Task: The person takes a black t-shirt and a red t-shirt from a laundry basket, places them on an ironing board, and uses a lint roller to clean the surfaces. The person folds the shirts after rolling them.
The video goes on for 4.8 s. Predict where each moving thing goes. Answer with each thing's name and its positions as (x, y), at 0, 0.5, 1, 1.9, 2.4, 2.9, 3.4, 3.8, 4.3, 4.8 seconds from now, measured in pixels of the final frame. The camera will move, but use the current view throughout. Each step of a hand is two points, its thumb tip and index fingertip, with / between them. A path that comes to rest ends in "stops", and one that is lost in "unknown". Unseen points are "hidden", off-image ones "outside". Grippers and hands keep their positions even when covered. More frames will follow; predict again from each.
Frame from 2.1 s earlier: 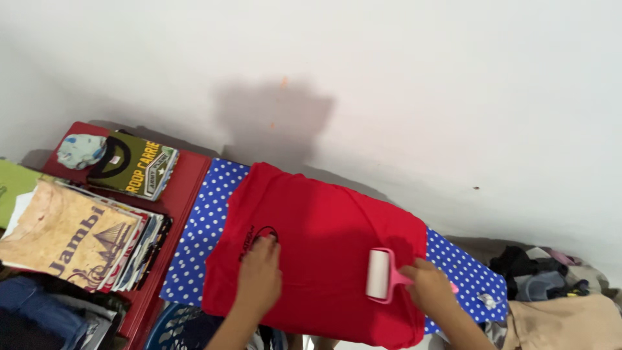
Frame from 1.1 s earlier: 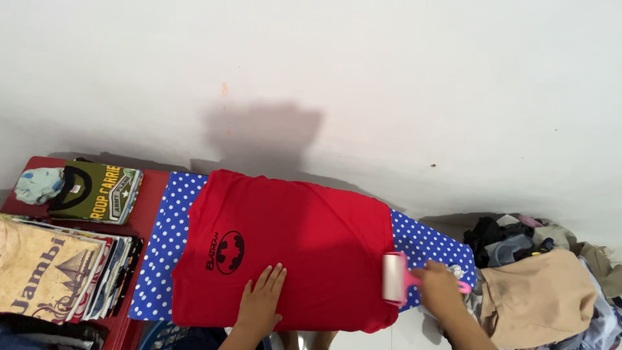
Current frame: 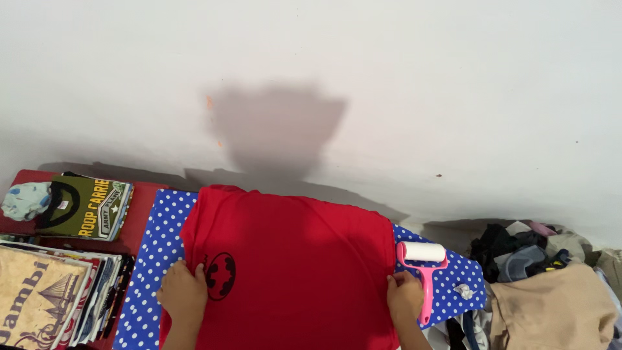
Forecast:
red Batman t-shirt: (289, 274) (286, 271) (280, 270) (257, 256) (257, 256) (270, 269) (277, 273) (287, 286) (296, 287) (264, 196)
pink lint roller: (425, 264) (425, 264) (423, 255) (206, 227) (333, 233) (416, 253) (421, 253) stops
left hand: (201, 268)/(184, 268) (196, 266)/(178, 265) (187, 245)/(168, 250) (176, 250)/(182, 230) (201, 255)/(178, 237) (193, 294)/(163, 270) (175, 321)/(142, 317) (185, 312)/(174, 314) (208, 277)/(206, 268) (72, 218)/(79, 192)
right hand: (391, 277)/(397, 279) (390, 275)/(399, 275) (418, 271)/(442, 270) (219, 234)/(217, 221) (348, 234)/(343, 228) (417, 271)/(427, 259) (385, 311)/(404, 314) (379, 308)/(378, 308) (405, 268)/(397, 259) (452, 215)/(445, 201)

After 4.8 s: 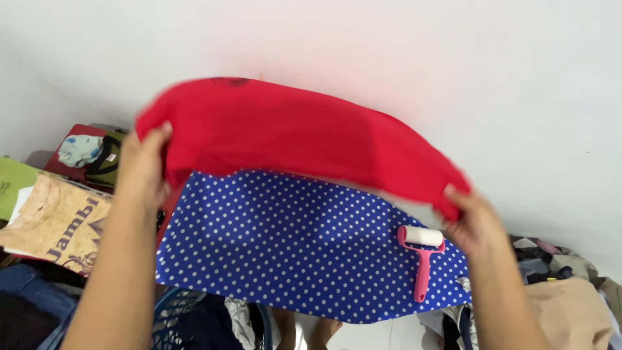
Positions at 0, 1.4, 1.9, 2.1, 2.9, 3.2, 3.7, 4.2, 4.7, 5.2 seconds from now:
red Batman t-shirt: (301, 131) (297, 206) (297, 210) (297, 213) (307, 214) (306, 214) (296, 215) stops
pink lint roller: (424, 249) (424, 249) (424, 249) (424, 249) (424, 249) (424, 249) (424, 249) (424, 249) (426, 230) (372, 261)
left hand: (168, 127)/(172, 113) (195, 214)/(191, 211) (192, 224)/(188, 226) (190, 231)/(183, 229) (214, 209)/(211, 206) (215, 223)/(215, 205) (264, 238)/(256, 213) (275, 246)/(270, 217) (258, 245)/(245, 217) (292, 260)/(288, 231)
right hand: (449, 187)/(446, 177) (389, 247)/(392, 250) (385, 266)/(395, 261) (387, 270)/(394, 263) (252, 233)/(247, 227) (249, 242)/(247, 231) (338, 261)/(354, 236) (381, 244)/(382, 233) (418, 246)/(436, 235) (393, 267)/(380, 250)

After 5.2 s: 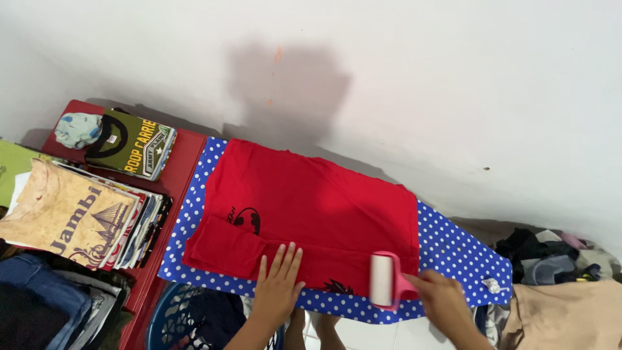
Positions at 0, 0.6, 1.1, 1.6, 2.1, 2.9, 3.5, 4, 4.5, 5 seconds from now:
red Batman t-shirt: (306, 219) (306, 219) (306, 219) (306, 219) (306, 219) (306, 219) (306, 219) (306, 217) (303, 213) (298, 234)
pink lint roller: (394, 281) (410, 287) (299, 255) (207, 245) (301, 206) (334, 202) (445, 237) stops
left hand: (304, 281)/(298, 249) (299, 288)/(296, 254) (209, 267)/(187, 244) (192, 278)/(171, 245) (216, 231)/(190, 205) (242, 222)/(229, 191) (276, 210)/(270, 177) (249, 145)/(231, 153) (247, 144)/(246, 126) (213, 208)/(221, 177)
right hand: (419, 291)/(404, 271) (439, 298)/(420, 281) (328, 274)/(311, 256) (237, 256)/(220, 239) (326, 210)/(310, 197) (360, 211)/(347, 197) (438, 257)/(455, 248) (364, 183)/(360, 176) (378, 186)/(375, 180) (387, 235)/(384, 221)

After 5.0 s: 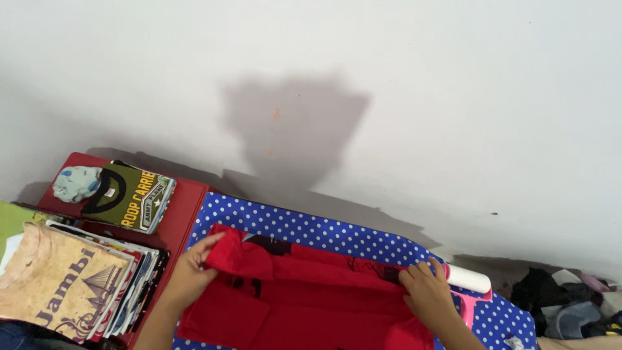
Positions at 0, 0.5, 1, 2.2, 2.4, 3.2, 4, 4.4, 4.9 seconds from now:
pink lint roller: (469, 293) (469, 293) (469, 293) (469, 293) (465, 291) (371, 274) (334, 270) (459, 303) (411, 284)
left hand: (216, 274)/(225, 239) (203, 299)/(214, 303) (272, 284)/(261, 254) (243, 250)/(214, 225) (286, 285)/(274, 250) (251, 289)/(242, 261) (261, 301)/(262, 258) (290, 304)/(274, 261) (237, 266)/(248, 261)
right hand: (405, 294)/(401, 280) (418, 309)/(413, 293) (391, 315)/(386, 289) (397, 299)/(415, 271) (449, 301)/(483, 296) (393, 281)/(383, 266) (355, 271)/(346, 261) (485, 320)/(478, 303) (387, 299)/(401, 282)

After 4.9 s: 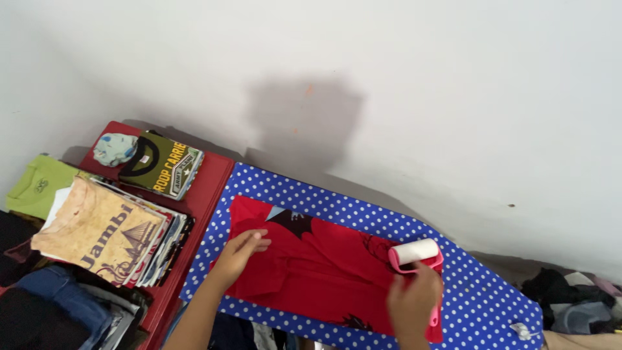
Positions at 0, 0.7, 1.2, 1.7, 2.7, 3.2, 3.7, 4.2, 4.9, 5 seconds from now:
pink lint roller: (419, 263) (425, 266) (425, 266) (425, 266) (425, 266) (431, 269) (282, 239) (316, 243) (482, 289) (487, 294)
left hand: (256, 234)/(266, 232) (248, 215)/(260, 230) (250, 218)/(254, 220) (256, 213)/(253, 220) (268, 241)/(260, 213) (264, 263)/(245, 238) (262, 269)/(244, 245) (287, 271)/(270, 238) (378, 307)/(366, 270) (396, 316)/(384, 277)
right hand: (394, 279)/(409, 263) (303, 220)/(307, 219) (294, 237)/(293, 236) (302, 229)/(305, 216) (284, 250)/(297, 220) (431, 287)/(451, 275) (301, 243)/(293, 229) (334, 248)/(323, 234) (491, 308)/(491, 288) (485, 314)/(492, 295)

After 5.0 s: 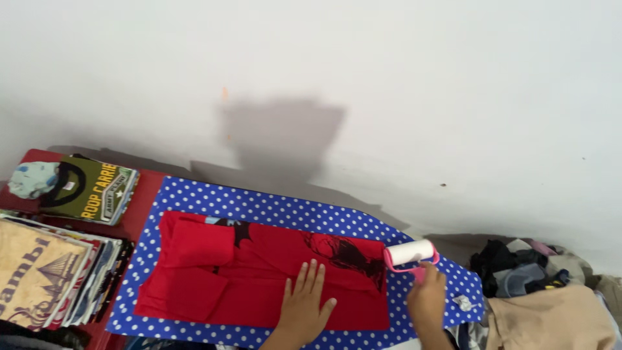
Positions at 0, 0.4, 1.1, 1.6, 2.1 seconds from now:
red Batman t-shirt: (267, 272) (267, 272) (220, 268) (215, 267) (232, 263)
left hand: (332, 301)/(320, 265) (347, 300)/(331, 268) (226, 237)/(243, 223) (185, 261)/(173, 236) (176, 253)/(159, 219)
right hand: (418, 282)/(422, 262) (382, 279)/(395, 279) (261, 250)/(279, 225) (208, 257)/(214, 229) (287, 237)/(296, 243)

